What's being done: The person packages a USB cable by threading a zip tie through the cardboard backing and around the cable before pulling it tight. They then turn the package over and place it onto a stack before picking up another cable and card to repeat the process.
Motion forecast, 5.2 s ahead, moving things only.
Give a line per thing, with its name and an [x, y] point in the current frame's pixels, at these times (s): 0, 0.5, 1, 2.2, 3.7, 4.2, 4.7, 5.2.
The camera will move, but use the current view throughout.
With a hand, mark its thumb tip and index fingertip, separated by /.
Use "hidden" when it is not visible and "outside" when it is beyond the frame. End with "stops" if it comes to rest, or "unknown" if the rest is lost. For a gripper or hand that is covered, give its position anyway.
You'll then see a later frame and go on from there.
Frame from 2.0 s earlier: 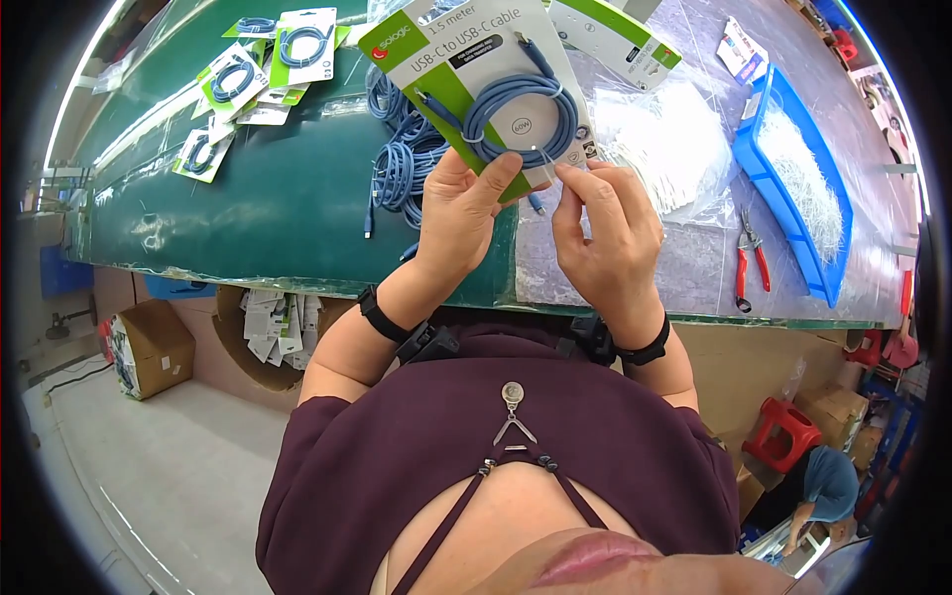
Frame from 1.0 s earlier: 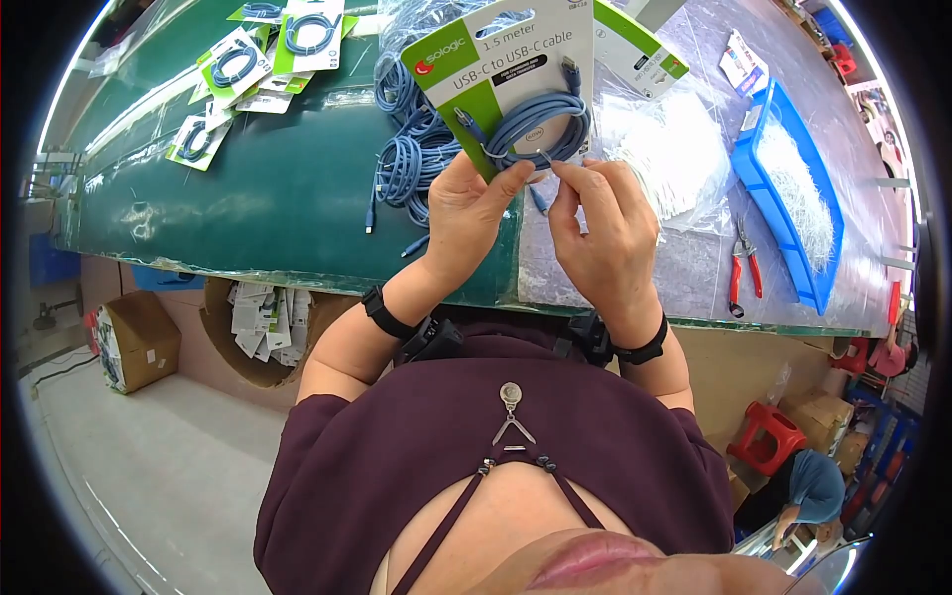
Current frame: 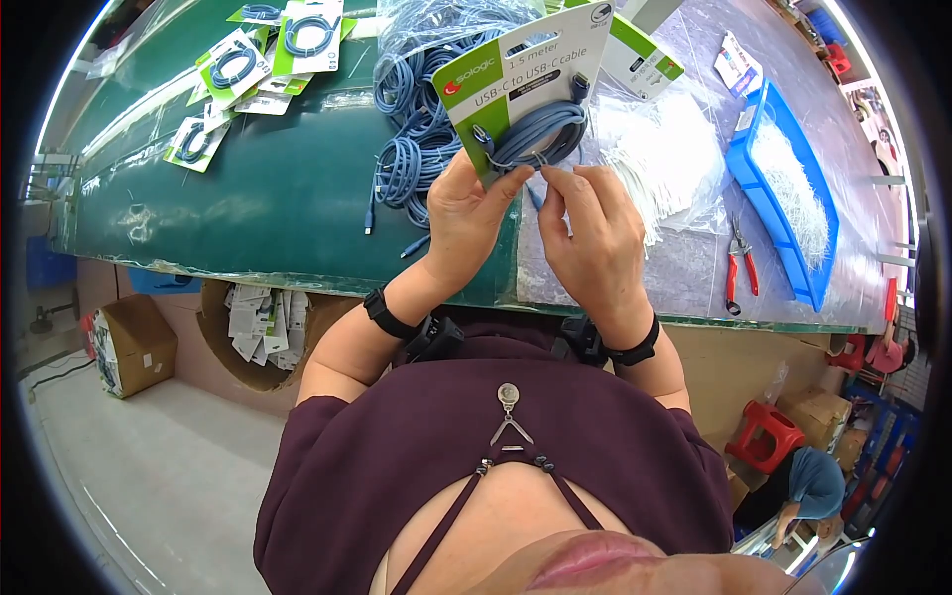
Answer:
green-white card with tied blue cable: [527, 98] [520, 95] [526, 98] [502, 109] [529, 136] [525, 131] [513, 199] [512, 278]
white zip tie: [538, 159] [537, 159] [536, 161] [537, 187] [545, 204] [543, 190] hidden hidden
right hand: [559, 190]/[551, 173] [559, 192]/[551, 175] [560, 191]/[552, 174] [597, 160]/[598, 149] [550, 192]/[549, 172] [577, 158]/[573, 141] [544, 209]/[543, 169] [537, 265]/[528, 231]

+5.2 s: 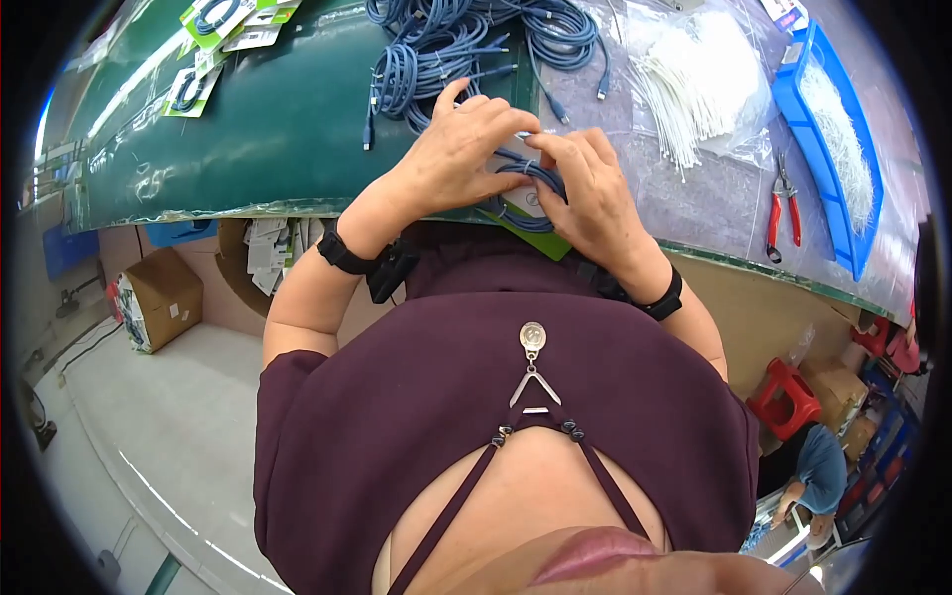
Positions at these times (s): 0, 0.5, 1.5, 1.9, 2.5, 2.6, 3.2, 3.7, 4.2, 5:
green-white card with tied blue cable: [524, 190] [531, 229] [524, 227] [524, 230] [526, 240] [531, 241] [565, 136] [539, 57] [556, 58] [552, 126]
left hand: [521, 173]/[534, 131] [530, 223]/[542, 195] [507, 206]/[508, 190] [513, 201]/[505, 196] [513, 213]/[515, 202] [520, 217]/[520, 208] [471, 104]/[443, 48] [524, 95]/[533, 64] [550, 100]/[537, 67] [542, 154]/[535, 113]
right hand: [553, 177]/[540, 135] [563, 219]/[558, 194] [560, 223]/[561, 205] [557, 222]/[556, 206] [552, 236]/[552, 215] [555, 236]/[556, 217] [603, 151]/[622, 112] [589, 71]/[602, 41] [583, 31]/[599, 26] [529, 131]/[536, 110]

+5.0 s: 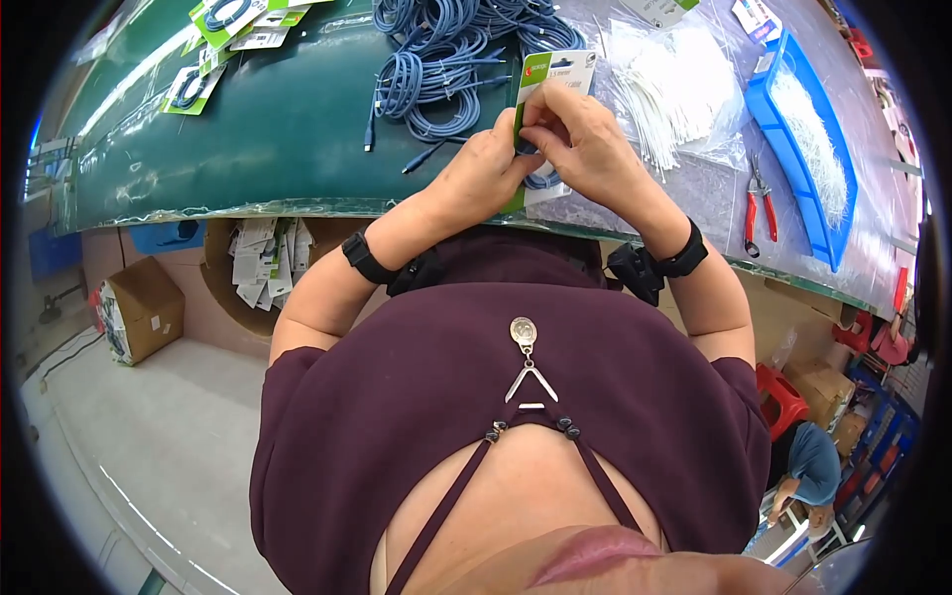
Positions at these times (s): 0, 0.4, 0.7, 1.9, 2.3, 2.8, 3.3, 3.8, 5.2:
green-white card with tied blue cable: [547, 126] [545, 91] [548, 98] [541, 167] [528, 169] [492, 120] [530, 80] [539, 89] outside
white zip tie: hidden hidden [551, 167] [518, 229] [516, 232] [496, 182] [546, 136] [549, 139] hidden
left hand: [537, 152]/[531, 116] [529, 121]/[529, 84] [534, 130]/[529, 89] [506, 197]/[509, 170] [499, 190]/[500, 169] [476, 145]/[474, 123] [523, 107]/[508, 74] [525, 108]/[518, 79] outside
right hand: [528, 130]/[535, 111] [574, 92]/[587, 53] [585, 83]/[572, 55] [519, 190]/[504, 164] [515, 176]/[504, 157] [543, 120]/[533, 100] [562, 78]/[578, 39] [555, 78]/[551, 54] [567, 75]/[560, 55]

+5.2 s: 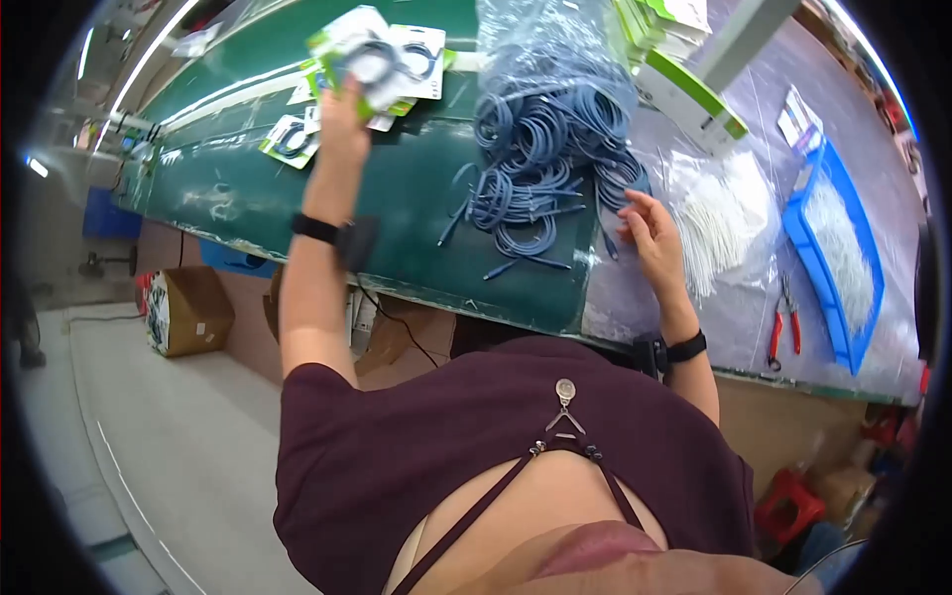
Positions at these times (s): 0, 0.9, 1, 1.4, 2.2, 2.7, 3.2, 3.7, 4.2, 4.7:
green-white card with tied blue cable: [364, 59] [342, 75] stops
green-white backing card: hidden hidden hidden hidden [738, 108] [674, 128] [670, 126] [675, 129] [669, 127] [682, 121]
coiled blue USB cable: hidden hidden hidden hidden hidden hidden [605, 117] [605, 117] [571, 116] [562, 121]
small stack of backing cards: [690, 101] [678, 99] [679, 102] [691, 118] [698, 146] stops
left hand: [354, 77]/[356, 74] [439, 119]/[444, 105] [479, 147]/[485, 137] [538, 154]/[546, 142] [613, 167]/[615, 156] [612, 158]/[611, 141] [608, 141]/[612, 119] [586, 135]/[575, 106] [554, 125]/[539, 98] [535, 122]/[531, 118]
right hand: [631, 213]/[627, 192] [722, 110]/[732, 95] [726, 120]/[734, 106] [742, 137]/[743, 129] [722, 147]/[714, 146] [680, 131]/[706, 99] [658, 160]/[656, 120] [674, 167]/[681, 119] [671, 164]/[688, 115] [689, 166]/[704, 110]

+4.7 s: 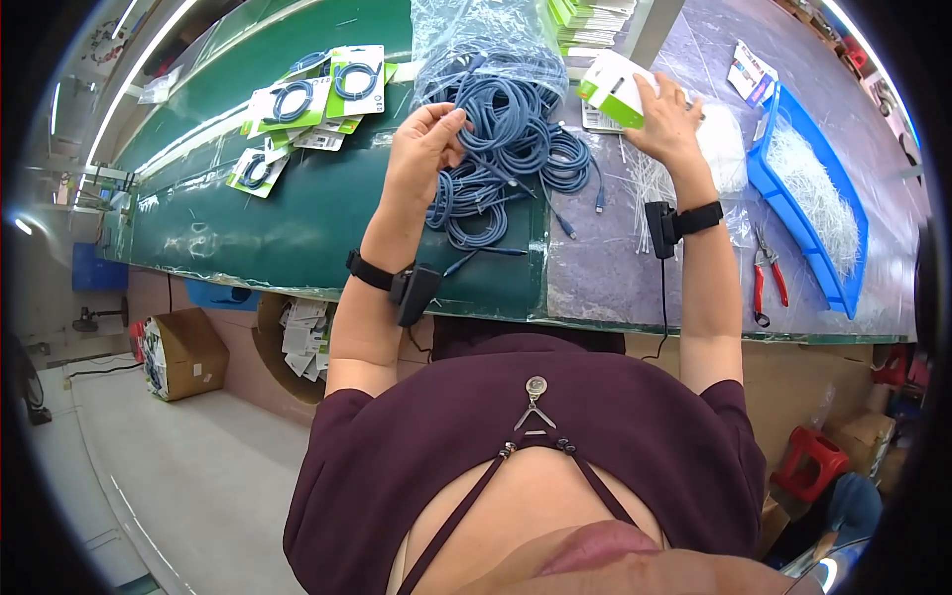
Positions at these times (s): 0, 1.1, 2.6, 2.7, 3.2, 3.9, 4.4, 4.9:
green-white backing card: [619, 89] [571, 198] [553, 179] [549, 196] [539, 184] [562, 219] [551, 240] [552, 251]
coiled blue USB cable: [491, 110] [568, 145] [576, 145] [557, 178] [588, 190] [565, 214] [555, 238] [559, 250]
small stack of backing cards: [625, 116] [625, 116] [625, 116] [625, 116] [625, 116] [625, 116] [630, 105] [615, 73]
left hand: [460, 115]/[458, 112] [531, 135]/[539, 115] [522, 168]/[557, 168] [507, 151]/[554, 169] [546, 207]/[571, 187] [550, 214]/[559, 199] [534, 236]/[543, 224] [534, 247]/[546, 237]
right hand: [634, 133]/[639, 74] [605, 236]/[600, 158] [577, 194]/[585, 167] [581, 206]/[584, 183] [568, 229]/[587, 210] [612, 181]/[611, 151] [639, 128]/[615, 95] [643, 70]/[633, 55]

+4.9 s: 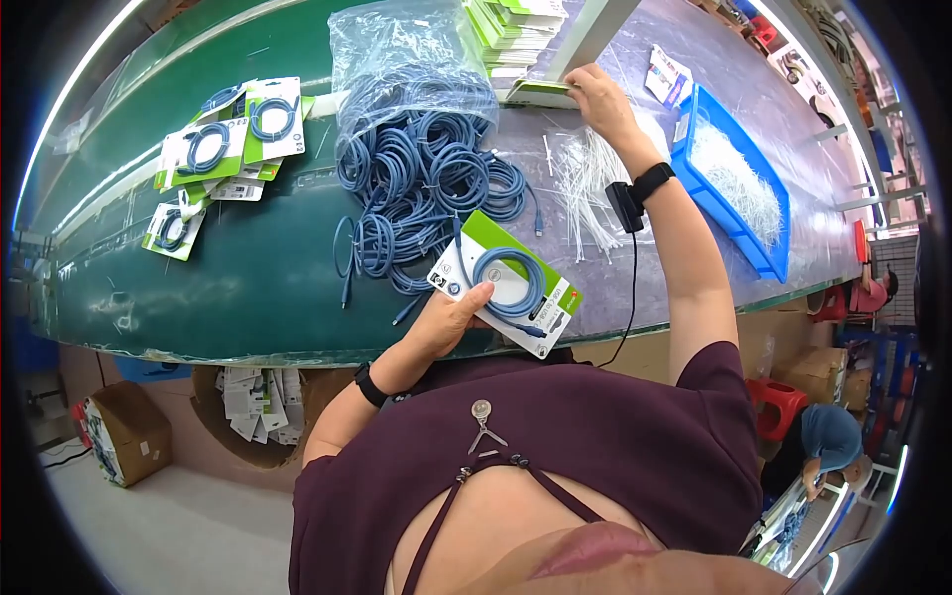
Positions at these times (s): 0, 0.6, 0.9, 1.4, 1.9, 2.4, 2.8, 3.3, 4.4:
green-white backing card: [504, 284] [490, 271] [480, 260] [468, 266] [462, 251] [491, 235] [517, 260] stops
coiled blue USB cable: [507, 281] [494, 269] [484, 253] [477, 256] [476, 256] [511, 242] [514, 254] [511, 248] [503, 249]
small stack of backing cards: [547, 95] [542, 95] [547, 117] hidden hidden hidden hidden hidden hidden
left hand: [487, 285]/[494, 270] [477, 275]/[483, 261] [487, 255]/[481, 221] [455, 255]/[458, 229] [459, 251]/[459, 226] [479, 257]/[495, 233] [496, 261]/[505, 242] [493, 256]/[501, 242] [489, 255]/[494, 244]
right hand: [574, 90]/[564, 76] [565, 101]/[567, 76] [481, 301]/[440, 238] [491, 302]/[459, 228] [484, 292]/[471, 234] [509, 268]/[514, 216] [512, 278]/[522, 228] [524, 290]/[530, 264] [526, 293]/[526, 269]

